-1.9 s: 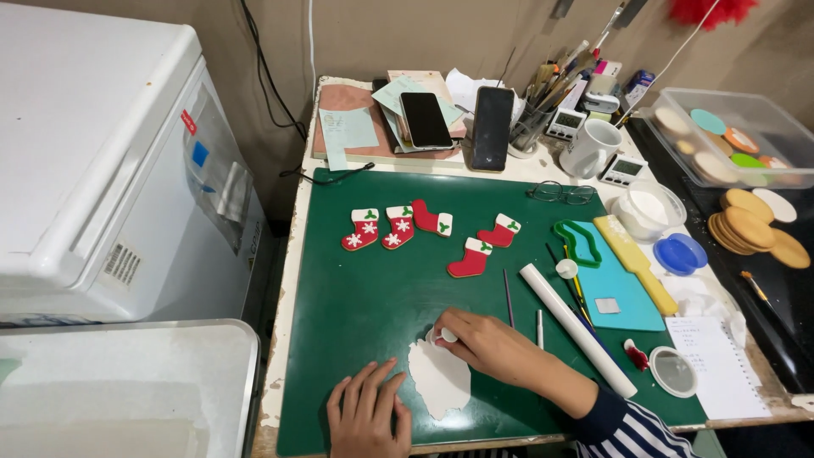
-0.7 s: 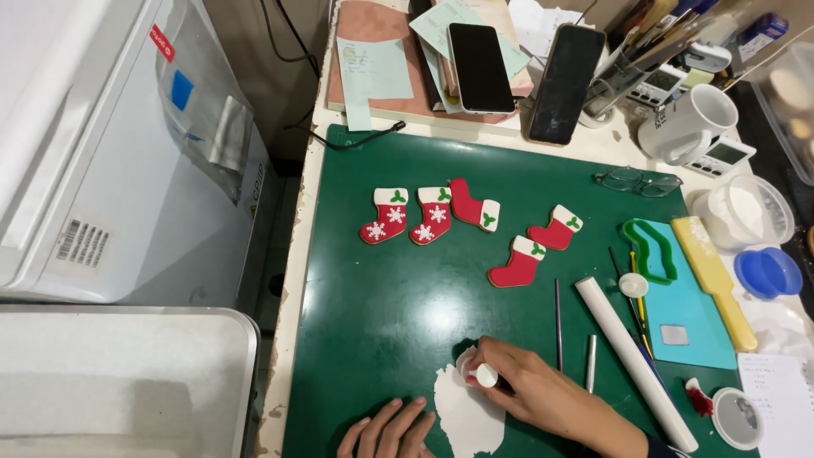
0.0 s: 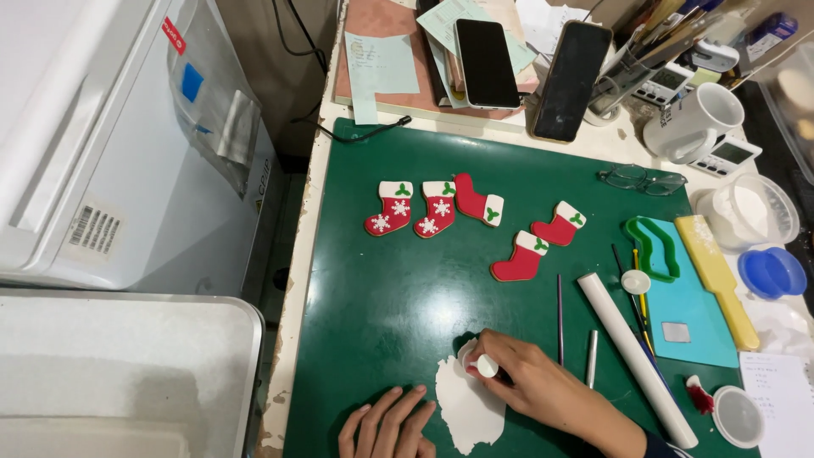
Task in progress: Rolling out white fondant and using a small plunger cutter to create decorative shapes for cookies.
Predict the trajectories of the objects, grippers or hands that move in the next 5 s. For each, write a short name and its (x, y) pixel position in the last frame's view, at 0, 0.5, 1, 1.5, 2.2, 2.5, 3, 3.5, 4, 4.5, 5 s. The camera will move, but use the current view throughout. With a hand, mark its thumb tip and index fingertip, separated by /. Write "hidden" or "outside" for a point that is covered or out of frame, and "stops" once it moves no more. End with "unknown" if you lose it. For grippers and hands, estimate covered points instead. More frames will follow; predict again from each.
white snowflake plunger cutter: (482, 364) (482, 365) (500, 352) (536, 367) (467, 383) (466, 385) (469, 386) (469, 387) (489, 365) (513, 351) (797, 165)
right hand: (478, 374)/(471, 369) (475, 375)/(470, 369) (486, 363)/(490, 363) (539, 359)/(528, 362) (460, 393)/(461, 382) (457, 390)/(466, 388) (459, 392)/(465, 389) (462, 391)/(460, 396) (473, 379)/(473, 373) (500, 354)/(505, 360) (772, 166)/(805, 180)

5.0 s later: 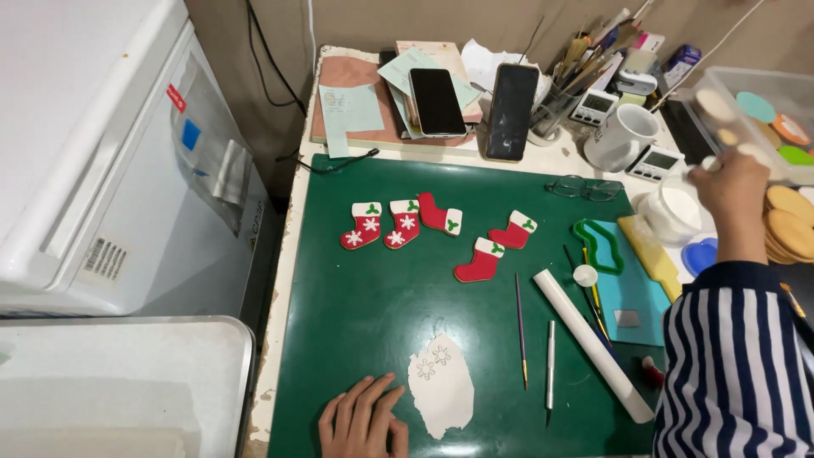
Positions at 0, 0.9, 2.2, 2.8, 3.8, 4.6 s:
white snowflake plunger cutter: (707, 167) (700, 207) (738, 192) (802, 281) (467, 374) (463, 374)
right hand: (689, 169)/(716, 178) (685, 208)/(704, 221) (749, 187)/(755, 206) (805, 270)/(797, 264) (458, 385)/(459, 380) (449, 383)/(457, 383)

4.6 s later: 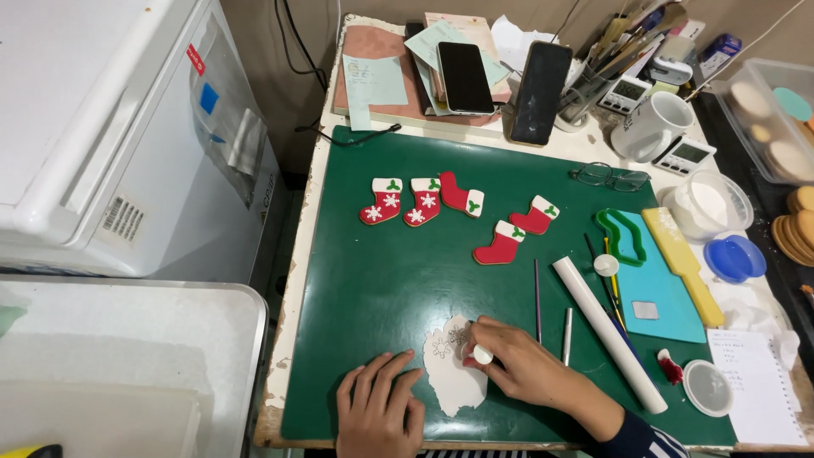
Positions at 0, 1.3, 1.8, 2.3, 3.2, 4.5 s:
white snowflake plunger cutter: (480, 354) (479, 353) (478, 354) (516, 330) (461, 371) (461, 371)
right hand: (465, 361)/(473, 361) (466, 361)/(472, 359) (466, 364)/(472, 360) (503, 334)/(506, 333) (447, 382)/(454, 377) (454, 380)/(455, 382)

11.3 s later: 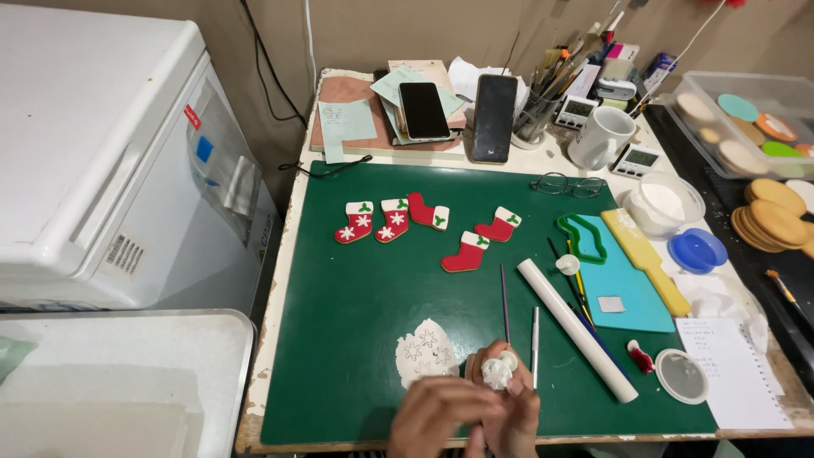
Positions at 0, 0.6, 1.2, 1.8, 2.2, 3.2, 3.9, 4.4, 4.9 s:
white snowflake plunger cutter: (499, 370) (498, 381) (497, 381) (493, 382) (488, 385) (451, 430) (450, 424) (450, 430) (448, 433)
silver craft knife: (535, 352) (535, 352) (535, 352) (535, 352) (535, 352) (540, 349) (580, 453) hidden hidden
left hand: (480, 421)/(502, 411) (481, 399)/(480, 367) (477, 388)/(475, 378) (477, 386)/(472, 383) (487, 404)/(472, 361) (454, 448)/(454, 412) (441, 457)/(456, 403) (449, 455)/(458, 417) (444, 449)/(454, 417)
right hand: (508, 378)/(487, 372) (503, 392)/(490, 382) (500, 389)/(490, 379) (494, 392)/(486, 382) (501, 392)/(479, 390) (535, 353)/(548, 364) outside/(542, 435) outside outside

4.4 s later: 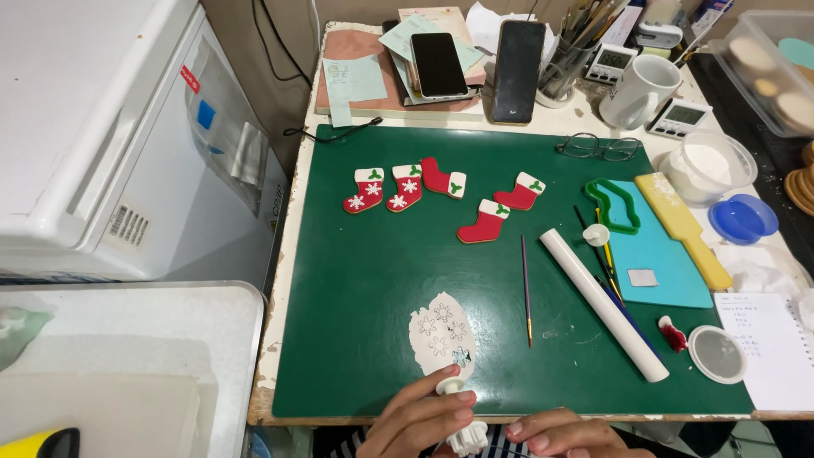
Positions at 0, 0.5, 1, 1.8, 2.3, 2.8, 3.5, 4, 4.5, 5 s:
left hand: (461, 450)/(471, 410) (456, 440)/(467, 409) (456, 448)/(469, 414) (451, 432)/(469, 414) (453, 433)/(474, 417) (462, 442)/(479, 418) (475, 440)/(485, 412) (490, 439)/(478, 403) (484, 447)/(484, 406) (480, 436)/(481, 404)
right hand: outside/(553, 457) outside/(553, 457) outside outside/(561, 452) outside/(550, 452) outside/(569, 447) outside/(565, 442) outside/(583, 452) outside/(574, 447) outside/(573, 447)

